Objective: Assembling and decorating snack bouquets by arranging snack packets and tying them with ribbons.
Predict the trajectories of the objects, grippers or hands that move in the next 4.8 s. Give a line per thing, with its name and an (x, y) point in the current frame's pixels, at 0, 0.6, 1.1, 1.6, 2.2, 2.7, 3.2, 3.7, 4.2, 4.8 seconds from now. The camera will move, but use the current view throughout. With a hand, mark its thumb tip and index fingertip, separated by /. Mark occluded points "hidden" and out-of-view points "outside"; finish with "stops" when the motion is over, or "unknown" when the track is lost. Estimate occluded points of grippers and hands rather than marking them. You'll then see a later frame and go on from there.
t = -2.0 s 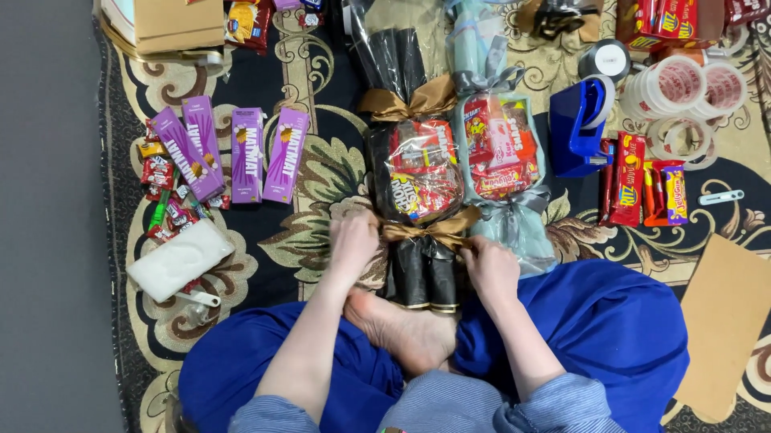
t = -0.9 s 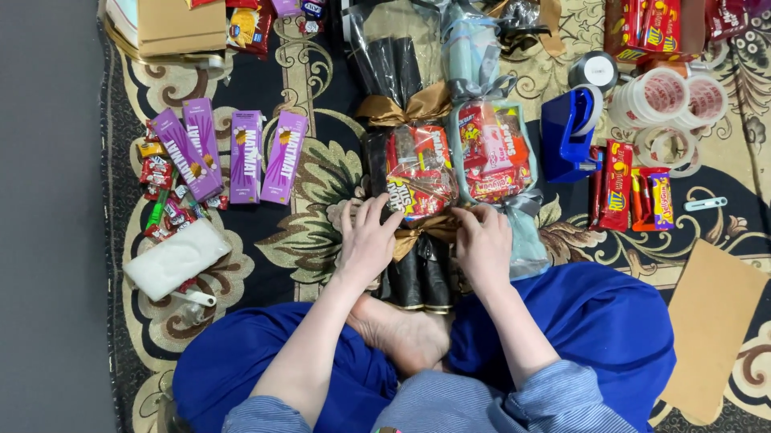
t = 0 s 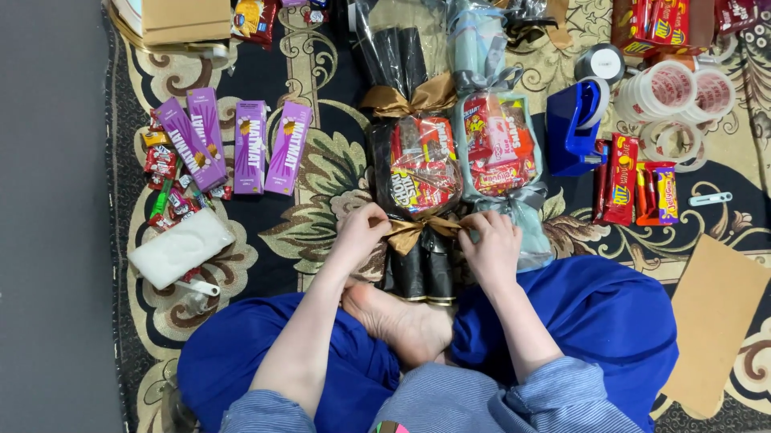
gold satin ribbon bow: (423, 225) (425, 224) (420, 223) (420, 223) (421, 223) (419, 220) (427, 222) (439, 223) (418, 224) (409, 227)
left hand: (391, 226)/(388, 224) (410, 236)/(391, 238) (401, 233)/(399, 218) (387, 218)/(392, 214) (385, 219)/(385, 213) (387, 218)/(386, 214) (410, 230)/(420, 216) (434, 259)/(431, 248) (388, 216)/(390, 215) (368, 228)/(336, 203)
right hand: (462, 231)/(464, 228) (467, 229)/(466, 225) (448, 239)/(441, 237) (430, 251)/(438, 249) (477, 233)/(470, 228) (450, 235)/(455, 232) (459, 218)/(463, 206) (473, 205)/(479, 196) (551, 198)/(552, 187) (540, 202)/(542, 194)

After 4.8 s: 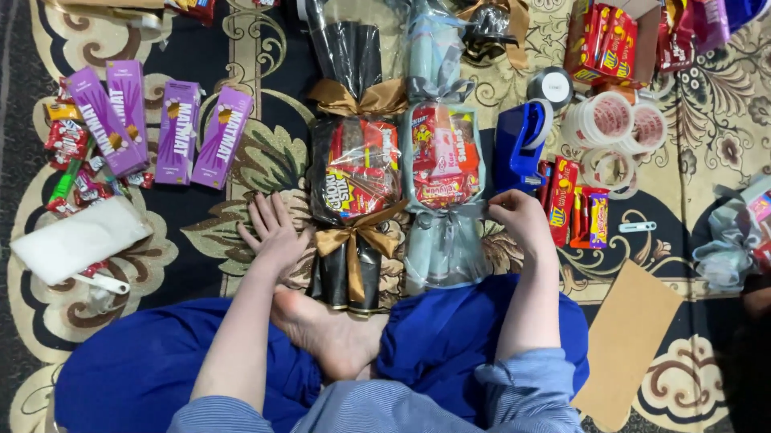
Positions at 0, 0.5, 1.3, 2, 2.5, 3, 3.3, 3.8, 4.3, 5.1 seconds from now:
grey satin ribbon bow: (448, 214) (459, 195) (472, 200) (472, 202) (465, 203) (467, 194) (473, 192) (474, 193) (472, 194) (458, 202)
right hand: (487, 213)/(490, 204) (470, 241)/(470, 245) (484, 197)/(479, 196) (488, 188)/(479, 190) (440, 219)/(437, 207) (464, 191)/(462, 187) (469, 187)/(468, 183) (475, 188)/(475, 181) (467, 190)/(472, 169) (457, 198)/(463, 168)

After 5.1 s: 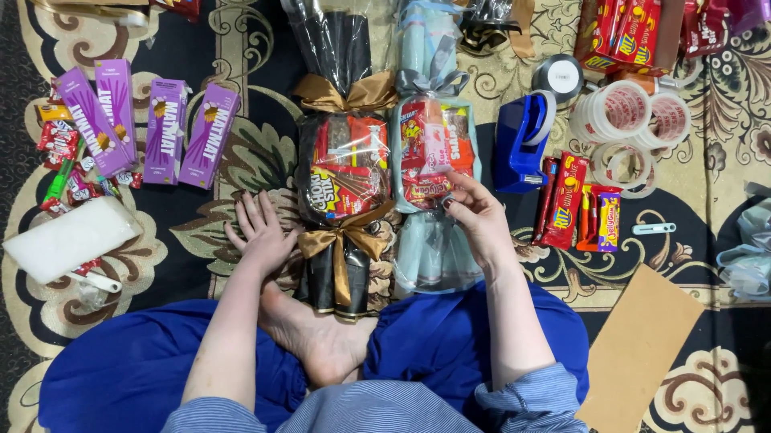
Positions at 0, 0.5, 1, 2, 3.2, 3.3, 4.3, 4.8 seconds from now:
grey satin ribbon bow: (441, 209) (422, 216) (420, 211) (439, 214) stops
right hand: (445, 205)/(453, 173) (420, 216)/(401, 196) (413, 225)/(410, 200) (465, 200)/(469, 212) (493, 210)/(495, 199) (497, 207)/(498, 204) (482, 213)/(485, 206) (483, 209)/(485, 202)

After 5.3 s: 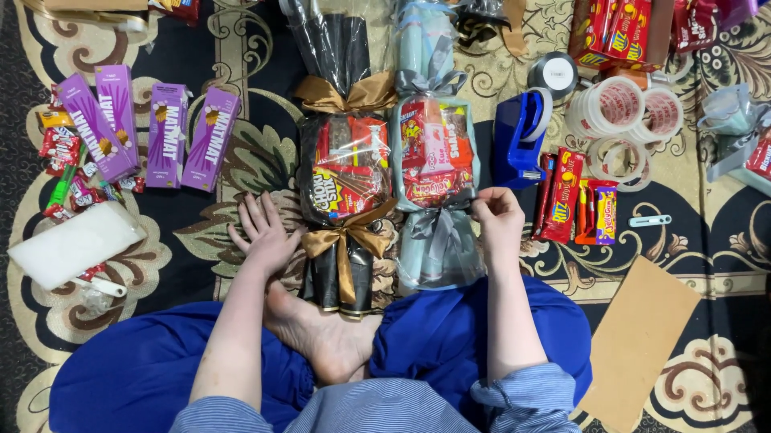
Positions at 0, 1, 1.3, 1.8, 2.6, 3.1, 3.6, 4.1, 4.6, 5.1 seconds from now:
left hand: (301, 225)/(265, 195) (301, 225)/(265, 195) (302, 225)/(265, 196) (304, 224)/(266, 196) (301, 225)/(265, 194) (301, 223)/(264, 193) (302, 221)/(266, 192) (301, 222)/(265, 192) (397, 224)/(407, 204) (419, 208)/(418, 208)
right hand: (475, 204)/(480, 196) (481, 239)/(478, 231) (475, 235)/(477, 239) (469, 253)/(474, 248) (462, 215)/(465, 207) (456, 196)/(456, 179) (480, 228)/(474, 216) (469, 219)/(470, 214) (463, 221)/(463, 224) (469, 203)/(465, 216)

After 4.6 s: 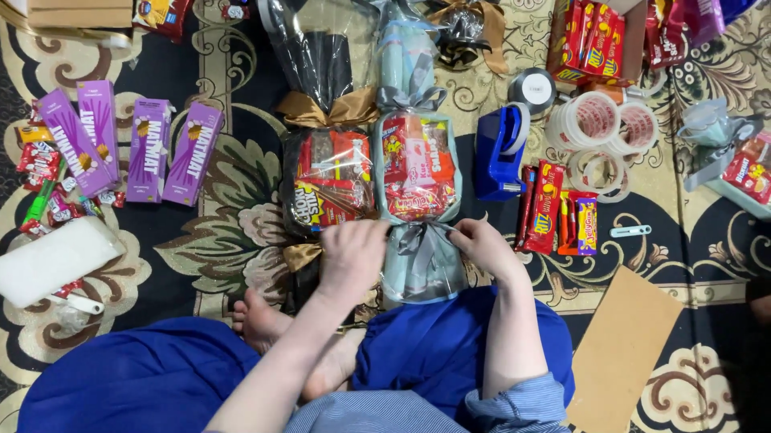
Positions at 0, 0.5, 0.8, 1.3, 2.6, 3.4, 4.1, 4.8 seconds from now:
left hand: (384, 241)/(393, 222) (406, 224)/(405, 225) (398, 217)/(397, 223) (402, 238)/(406, 211) (268, 228)/(209, 227) stops
right hand: (451, 238)/(451, 240) (456, 219)/(453, 232) (461, 221)/(456, 232) (464, 234)/(465, 220) (449, 234)/(442, 224) (437, 252)/(434, 242) (432, 231)/(430, 224) (427, 236)/(435, 235)

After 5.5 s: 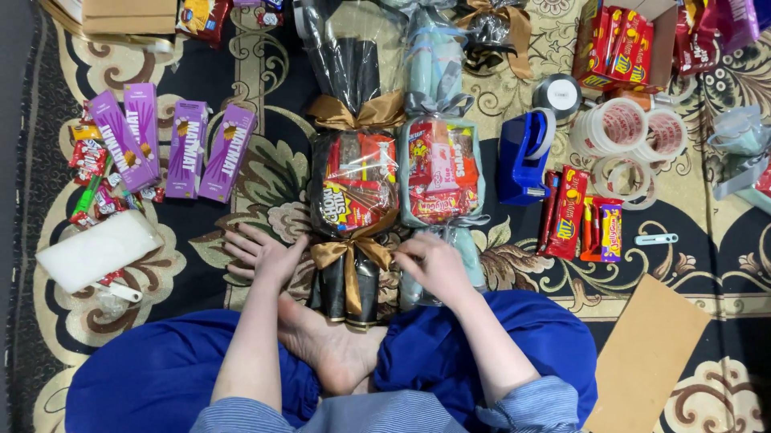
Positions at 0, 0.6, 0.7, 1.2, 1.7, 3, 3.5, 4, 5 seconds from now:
gold satin ribbon bow: (357, 118) (357, 118) (351, 117) (367, 117) (364, 112) (365, 103) stops
left hand: (304, 234)/(241, 226) (313, 246)/(244, 231) (315, 246)/(245, 232) (315, 247)/(248, 235) (316, 245)/(248, 233) (331, 90)/(329, 85) (324, 85)/(322, 86) (326, 72)/(331, 78) (316, 37)/(309, 29)
right hand: (396, 256)/(400, 257) (374, 144)/(369, 138) (354, 135)/(353, 117) (381, 110)/(387, 98) (348, 94)/(338, 61) (378, 294)/(375, 289) (383, 297)/(380, 286) (380, 301)/(380, 289) (379, 305)/(376, 294)

